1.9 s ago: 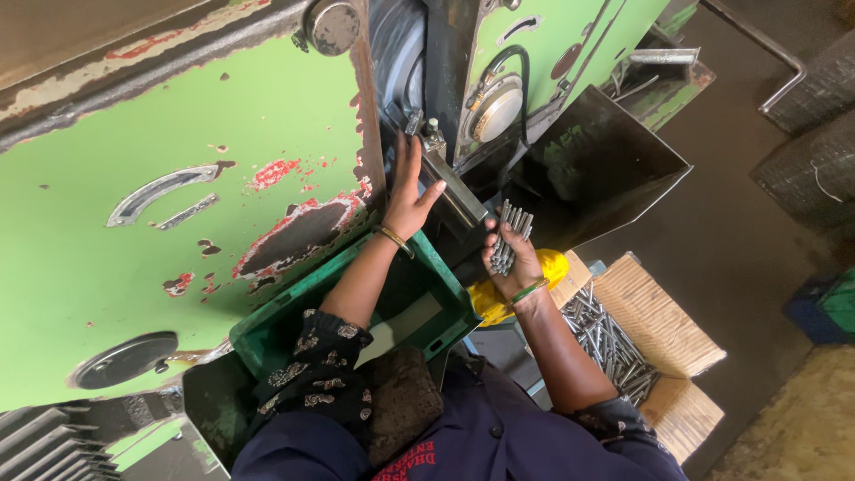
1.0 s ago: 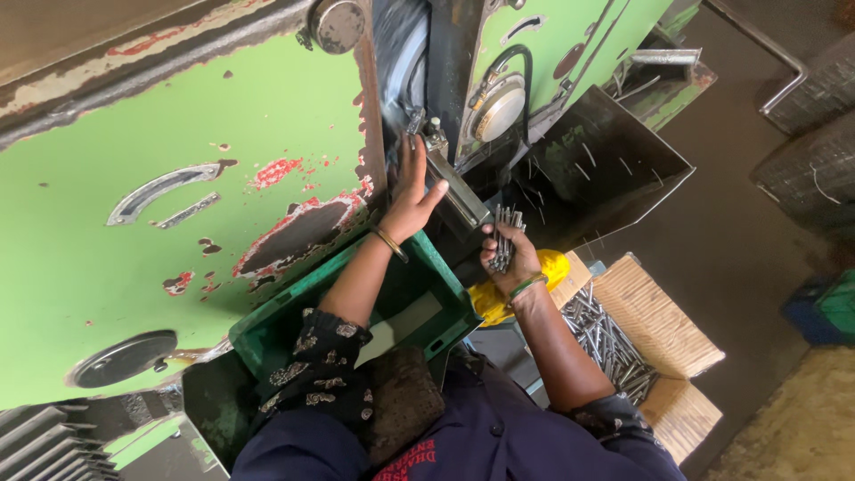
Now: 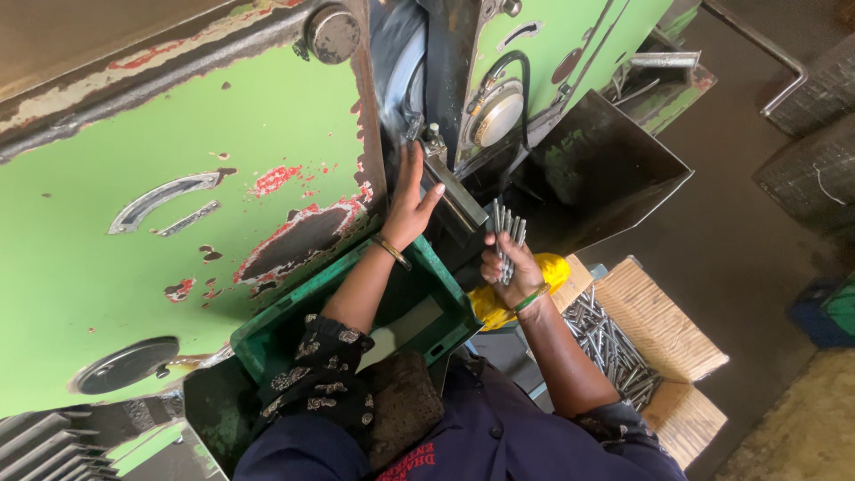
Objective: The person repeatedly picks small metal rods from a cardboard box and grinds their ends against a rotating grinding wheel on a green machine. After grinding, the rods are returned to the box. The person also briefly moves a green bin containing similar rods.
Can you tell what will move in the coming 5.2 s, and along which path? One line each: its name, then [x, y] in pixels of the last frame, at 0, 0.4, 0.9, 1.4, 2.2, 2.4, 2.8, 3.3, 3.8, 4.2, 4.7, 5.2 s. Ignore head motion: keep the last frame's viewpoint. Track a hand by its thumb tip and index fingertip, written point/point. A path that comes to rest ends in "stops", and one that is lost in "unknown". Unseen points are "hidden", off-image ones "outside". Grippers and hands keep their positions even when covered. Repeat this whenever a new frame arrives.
left hand: [444, 185]/[415, 139] [468, 223]/[412, 138] [454, 190]/[413, 139] [453, 198]/[414, 140] [463, 214]/[414, 141] [453, 195]/[415, 140] [464, 216]/[413, 140] [454, 199]/[415, 142] [456, 199]/[416, 141] [461, 207]/[416, 140] [466, 216]/[415, 141] [456, 198]/[417, 140]
right hand: [507, 236]/[494, 241] [496, 232]/[488, 233] [507, 227]/[504, 213] [513, 224]/[502, 217] [500, 227]/[489, 226] [504, 225]/[496, 220] [509, 231]/[512, 211] [517, 229]/[504, 216] [502, 241]/[487, 213] [502, 227]/[491, 219] [515, 226]/[515, 216] [523, 225]/[511, 214]

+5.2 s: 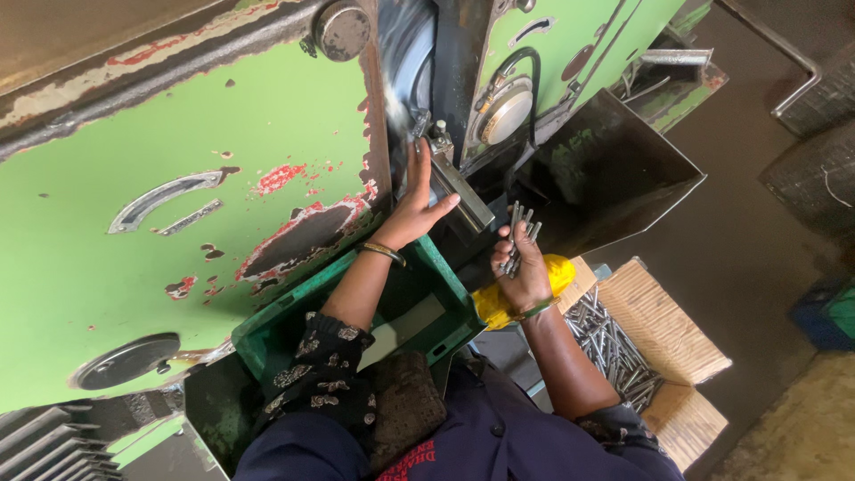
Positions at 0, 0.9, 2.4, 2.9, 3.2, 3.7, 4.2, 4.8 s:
right hand: [527, 228]/[515, 216] [506, 225]/[499, 228] [503, 233]/[498, 240] [517, 224]/[502, 221] [507, 228]/[496, 213] [497, 234]/[490, 219] [505, 228]/[499, 236] [506, 227]/[500, 215]

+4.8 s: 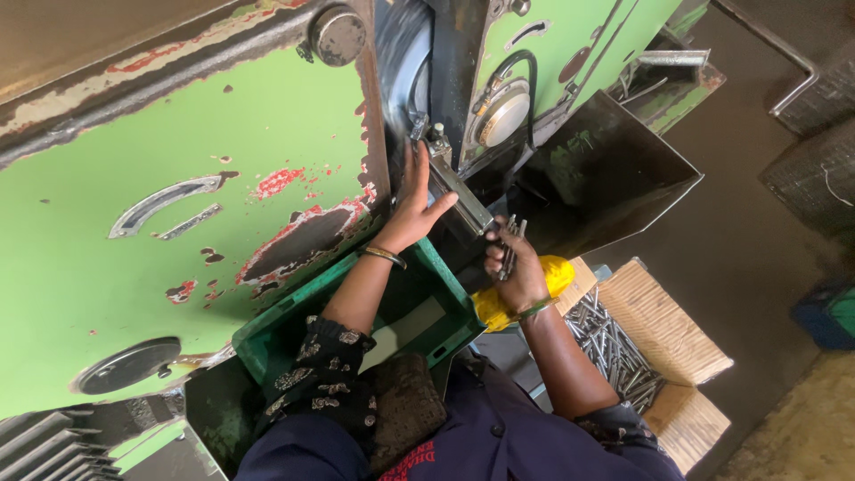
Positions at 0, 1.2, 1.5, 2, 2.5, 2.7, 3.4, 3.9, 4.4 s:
left hand: [455, 197]/[418, 141] [452, 193]/[420, 143] [465, 217]/[417, 141] [457, 214]/[417, 143] [464, 213]/[418, 142] [461, 211]/[418, 140] [456, 198]/[417, 140] [467, 227]/[417, 143] [446, 181]/[418, 141]
right hand: [505, 231]/[500, 219] [516, 235]/[501, 210] [502, 241]/[490, 213] [503, 233]/[488, 215] [517, 231]/[523, 212] [525, 230]/[522, 216] [511, 243]/[499, 212] [501, 231]/[486, 217] [505, 229]/[495, 210]

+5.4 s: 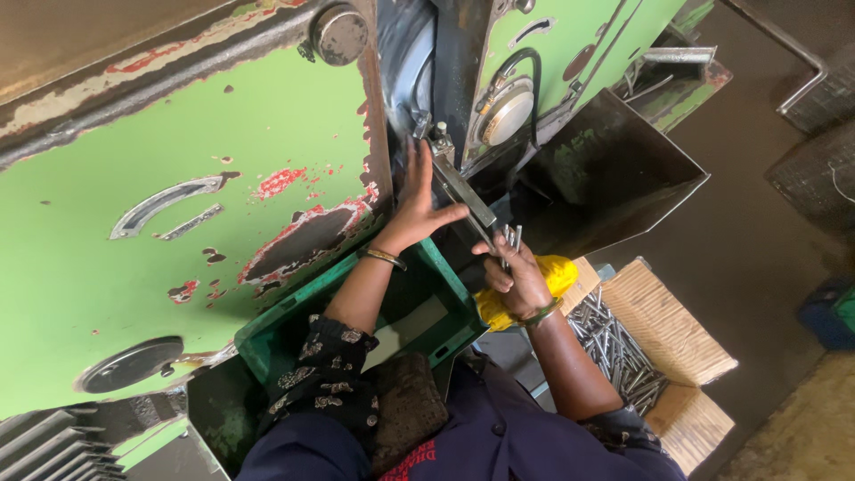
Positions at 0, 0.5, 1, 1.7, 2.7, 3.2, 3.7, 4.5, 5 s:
left hand: [464, 208]/[420, 140] [450, 188]/[423, 143] [469, 213]/[422, 139] [454, 187]/[423, 139] [473, 222]/[421, 140] [460, 198]/[424, 140] [455, 188]/[423, 137] [468, 207]/[422, 141] [464, 203]/[422, 141]
right hand: [504, 238]/[496, 243] [511, 235]/[508, 217] [532, 228]/[523, 219] [512, 240]/[499, 210] [522, 226]/[520, 204] [528, 223]/[517, 217] [505, 237]/[503, 239] [515, 236]/[518, 211] [527, 229]/[519, 214]

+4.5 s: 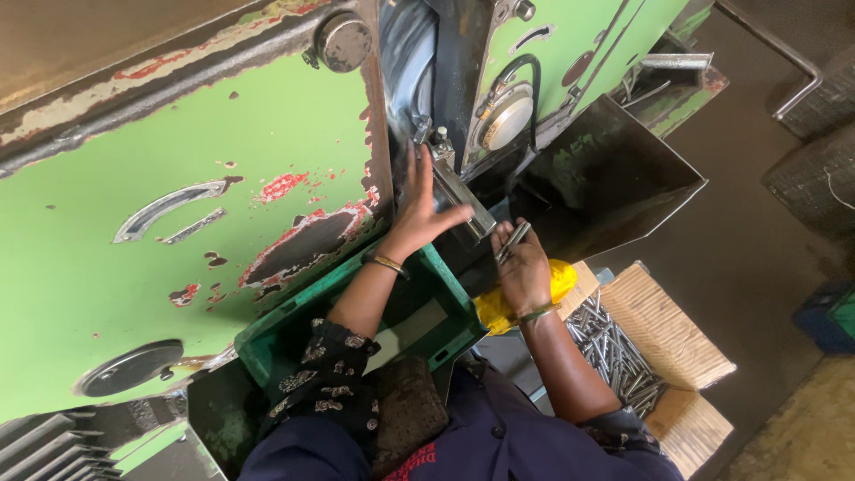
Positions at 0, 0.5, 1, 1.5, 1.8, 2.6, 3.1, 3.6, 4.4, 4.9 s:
bunch of small metal rods: [512, 242] [515, 239] [510, 236] [500, 246] [505, 244] [510, 250] [494, 244] hidden hidden hidden
left hand: [466, 212]/[421, 146] [463, 208]/[421, 146] [455, 195]/[423, 144] [469, 222]/[422, 145] [450, 189]/[424, 145] [458, 201]/[423, 145] [466, 215]/[421, 144] [449, 187]/[424, 144] [460, 203]/[423, 145] [449, 192]/[423, 147]
right hand: [513, 240]/[517, 216] [525, 233]/[518, 219] [520, 233]/[506, 212] [511, 233]/[490, 219] [516, 229]/[501, 213] [523, 230]/[508, 230] [503, 242]/[502, 243] stops

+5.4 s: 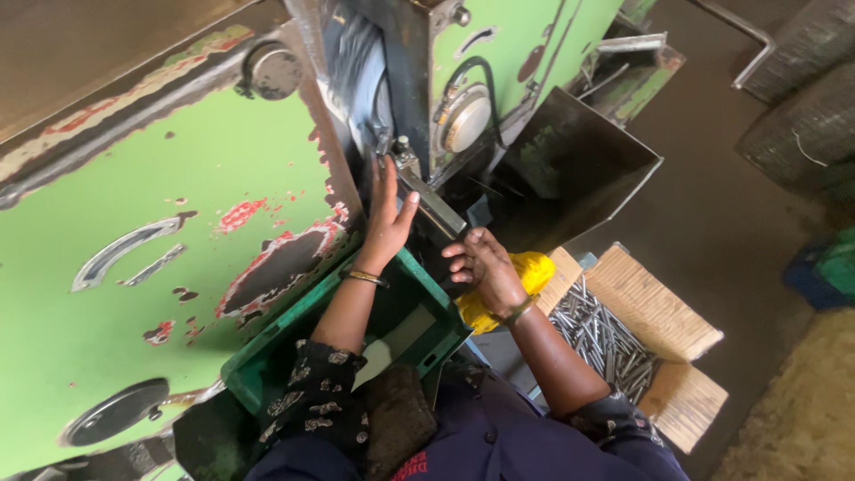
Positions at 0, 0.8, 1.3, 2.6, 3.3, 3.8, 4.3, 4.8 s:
bunch of small metal rods: hidden hidden hidden hidden [614, 350] [616, 351] [632, 334] [624, 347]
left hand: [415, 194]/[385, 157] [388, 191]/[354, 159] [481, 242]/[478, 194] [495, 276]/[504, 226] stops
right hand: [473, 239]/[470, 241] [598, 321]/[597, 315] [594, 364]/[620, 351] [563, 362]/[585, 333] [592, 343]/[594, 351] [596, 342]/[597, 326] [613, 318]/[607, 316] [603, 338]/[600, 334]

